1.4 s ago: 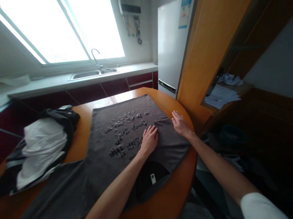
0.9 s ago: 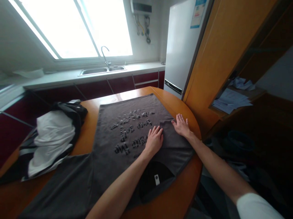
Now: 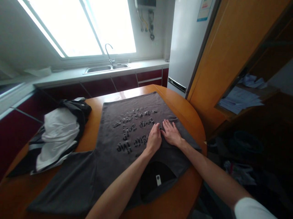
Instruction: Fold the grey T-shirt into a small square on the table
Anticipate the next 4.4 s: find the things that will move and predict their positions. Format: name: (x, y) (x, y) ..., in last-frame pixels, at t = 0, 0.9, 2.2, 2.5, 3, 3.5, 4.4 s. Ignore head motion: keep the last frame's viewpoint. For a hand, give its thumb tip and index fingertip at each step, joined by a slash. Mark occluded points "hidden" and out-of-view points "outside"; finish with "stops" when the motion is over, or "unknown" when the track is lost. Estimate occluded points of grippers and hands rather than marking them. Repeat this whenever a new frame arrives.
grey T-shirt: (136, 133) (136, 133) (138, 136) (139, 136) (145, 138) (143, 138) (140, 139)
left hand: (158, 130)/(160, 124) (165, 136)/(166, 128) (153, 134)/(154, 128) (117, 156)/(119, 149) (27, 218)/(25, 215) (41, 202)/(32, 207) (114, 161)/(117, 156)
right hand: (162, 130)/(163, 122) (171, 126)/(175, 119) (168, 128)/(171, 121) (165, 132)/(166, 124) (166, 132)/(167, 127) stops

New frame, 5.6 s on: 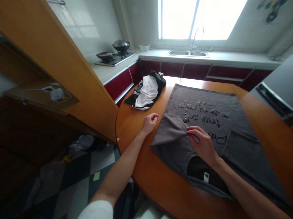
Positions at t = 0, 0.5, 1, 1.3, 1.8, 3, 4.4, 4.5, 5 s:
grey T-shirt: (204, 128) (206, 128) (206, 125) (206, 126) (207, 126) (204, 125) (210, 126) stops
left hand: (157, 118)/(160, 117) (160, 120)/(163, 119) (161, 119)/(165, 117) (170, 125)/(172, 117) (172, 128)/(172, 119) (176, 117)/(179, 115) (185, 147)/(187, 140) (182, 148)/(184, 145) (181, 141)/(184, 144)
right hand: (191, 135)/(187, 134) (185, 123)/(182, 120) (178, 115)/(177, 113) (180, 117)/(179, 111) (183, 124)/(184, 124) (228, 135)/(225, 133) (200, 164)/(193, 162) (199, 165)/(193, 162) (204, 170)/(197, 166)

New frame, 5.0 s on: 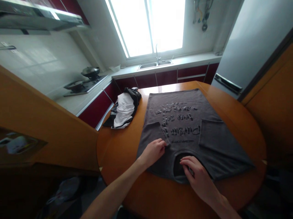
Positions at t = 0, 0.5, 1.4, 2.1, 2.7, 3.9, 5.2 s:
left hand: (163, 147)/(166, 149) (158, 135)/(160, 132) (161, 143)/(162, 133) (162, 143)/(164, 135) (135, 156)/(136, 156) (146, 183)/(151, 172) (153, 161)/(152, 148)
right hand: (186, 166)/(180, 166) (185, 167)/(180, 167) (185, 170)/(180, 170) (195, 169)/(188, 167) (183, 159)/(179, 159) (170, 144)/(167, 139) (169, 150)/(166, 136)

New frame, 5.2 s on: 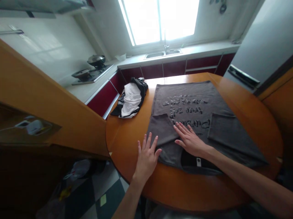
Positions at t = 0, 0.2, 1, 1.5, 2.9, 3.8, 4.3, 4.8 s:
left hand: (160, 149)/(159, 137) (165, 151)/(166, 138) (156, 125)/(156, 118) (152, 114)/(152, 115) (164, 124)/(163, 116) (168, 126)/(169, 118) (156, 159)/(158, 155) (146, 155)/(150, 154)
right hand: (176, 140)/(173, 127) (190, 138)/(187, 125) (225, 146)/(228, 137) (225, 146)/(226, 136) (225, 147)/(227, 136) (226, 145)/(229, 136) (233, 164)/(228, 160) (253, 167)/(246, 162)

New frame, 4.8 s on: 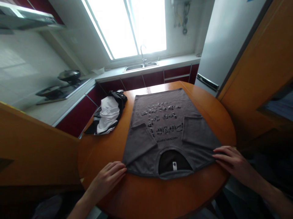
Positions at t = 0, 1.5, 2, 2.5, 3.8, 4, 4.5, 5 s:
grey T-shirt: (166, 126) (164, 127) (163, 141) (162, 125) (161, 120) stops
left hand: (122, 173)/(127, 171) (117, 170)/(125, 169) (105, 192)/(110, 191) (119, 135)/(120, 134) (130, 124)/(128, 120) (147, 123)/(148, 118) (158, 125)/(156, 118) (159, 127)/(157, 119)
right hand: (217, 161)/(213, 157) (228, 157)/(219, 154) (240, 169)/(233, 167) (212, 120)/(209, 119) (192, 115)/(193, 112) (176, 119)/(177, 113) (168, 123)/(170, 115) (168, 124)/(170, 116)

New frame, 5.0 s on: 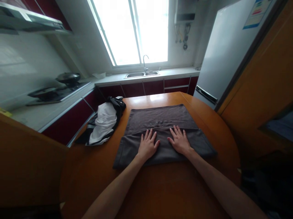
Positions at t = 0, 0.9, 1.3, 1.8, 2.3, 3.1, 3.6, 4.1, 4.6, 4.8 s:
left hand: (159, 141)/(157, 132) (136, 134)/(136, 129) (121, 136)/(122, 138) (125, 137)/(124, 138) (125, 136)/(124, 137) (148, 145)/(149, 135) (153, 150)/(154, 139) (158, 152)/(160, 140) (162, 158)/(162, 143) (162, 158)/(162, 143)
right hand: (169, 137)/(171, 129) (193, 127)/(196, 124) (199, 129)/(201, 132) (199, 128)/(200, 129) (199, 127)/(199, 129) (169, 136)/(170, 128) (173, 132)/(174, 125) (171, 136)/(170, 128) (165, 145)/(165, 135) (170, 137)/(172, 129)

